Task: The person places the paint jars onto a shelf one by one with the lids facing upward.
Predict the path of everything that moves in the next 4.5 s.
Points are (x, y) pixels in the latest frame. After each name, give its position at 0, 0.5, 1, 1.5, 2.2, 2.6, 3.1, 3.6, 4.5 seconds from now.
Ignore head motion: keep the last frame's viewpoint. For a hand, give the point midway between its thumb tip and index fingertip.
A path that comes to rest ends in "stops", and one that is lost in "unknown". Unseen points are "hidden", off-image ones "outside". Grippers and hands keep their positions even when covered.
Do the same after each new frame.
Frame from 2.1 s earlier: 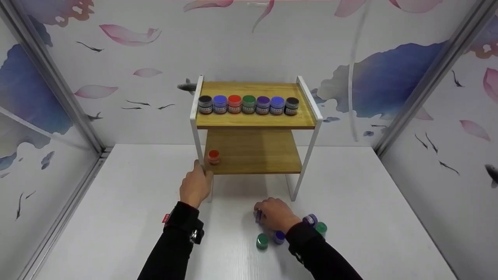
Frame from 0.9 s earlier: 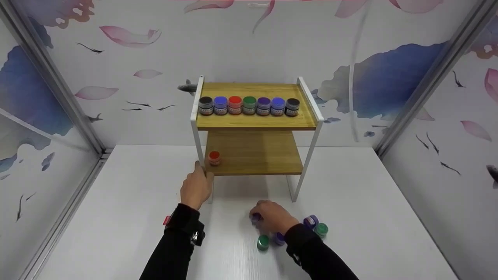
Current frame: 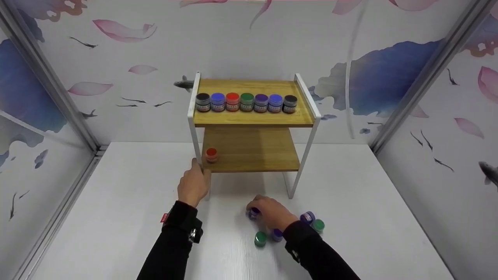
small purple paint jar: (254, 213) (254, 210) (252, 210) (253, 202) (250, 190) (249, 183) (245, 169) (237, 161) (227, 155)
right hand: (256, 216) (259, 212) (257, 211) (256, 200) (254, 190) (252, 183) (249, 170) (241, 161) (232, 155)

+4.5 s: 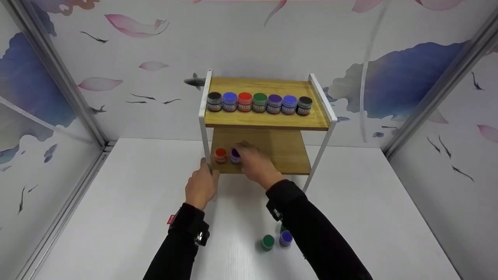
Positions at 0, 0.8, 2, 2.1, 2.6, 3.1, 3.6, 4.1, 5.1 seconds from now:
small green paint jar: (268, 243) (268, 243) (268, 243) (268, 243) (268, 243) (268, 243) (267, 241) (269, 231) (268, 226)
right hand: (241, 156) (239, 150) (267, 200) (268, 206) (263, 236) (266, 245) (268, 240) (269, 231) (269, 225)

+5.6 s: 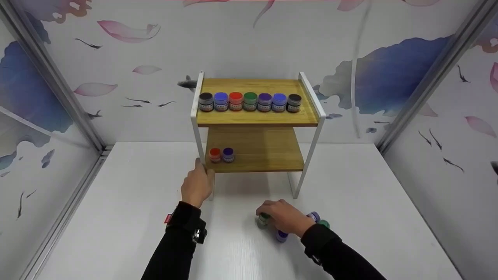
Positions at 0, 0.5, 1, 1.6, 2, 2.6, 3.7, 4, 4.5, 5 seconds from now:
small green paint jar: (263, 220) (264, 218) (262, 213) (258, 197) (256, 189) (250, 173) (243, 155) stops
right hand: (267, 217) (266, 217) (263, 212) (260, 197) (258, 190) (252, 173) (247, 153) (246, 154) (244, 152) (250, 151)

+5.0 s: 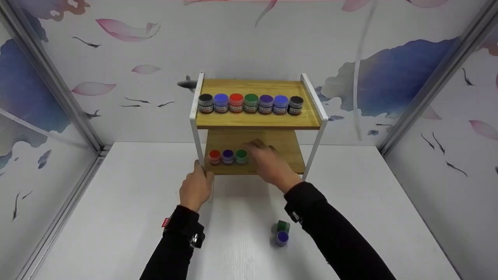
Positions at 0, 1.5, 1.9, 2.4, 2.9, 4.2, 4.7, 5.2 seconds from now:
small purple paint jar: (282, 239) (282, 239) (281, 237) (280, 237) (277, 233) (273, 225) (270, 222) (269, 219)
right hand: (250, 154) (277, 226) (277, 240) (280, 238) (280, 232) (273, 223) (271, 222) (270, 217)

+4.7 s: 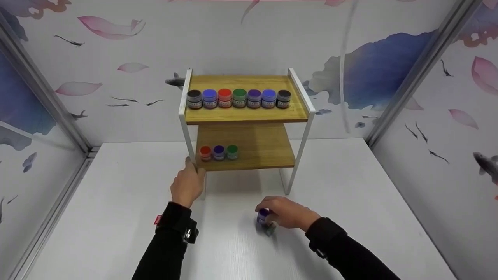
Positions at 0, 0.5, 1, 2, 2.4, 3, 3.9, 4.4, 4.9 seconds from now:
small purple paint jar: (263, 215) (262, 212) (262, 196) (260, 171) (256, 162) (251, 154) (246, 152) stops
right hand: (263, 215) (262, 211) (262, 196) (261, 172) (258, 161) (252, 151) (249, 150) (247, 150) (253, 146)

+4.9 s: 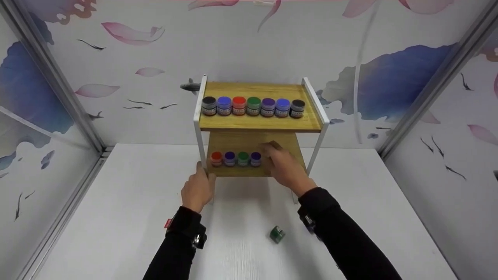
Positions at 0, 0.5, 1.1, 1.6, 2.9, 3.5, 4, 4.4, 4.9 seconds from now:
small dark green paint jar: (277, 234) (277, 234) (277, 234) (277, 235) (277, 233) (279, 231) (280, 231) (279, 227) (279, 219)
right hand: (265, 153) (263, 195) (278, 223) (277, 239) (276, 234) (280, 230) (278, 232) (278, 227) (280, 219)

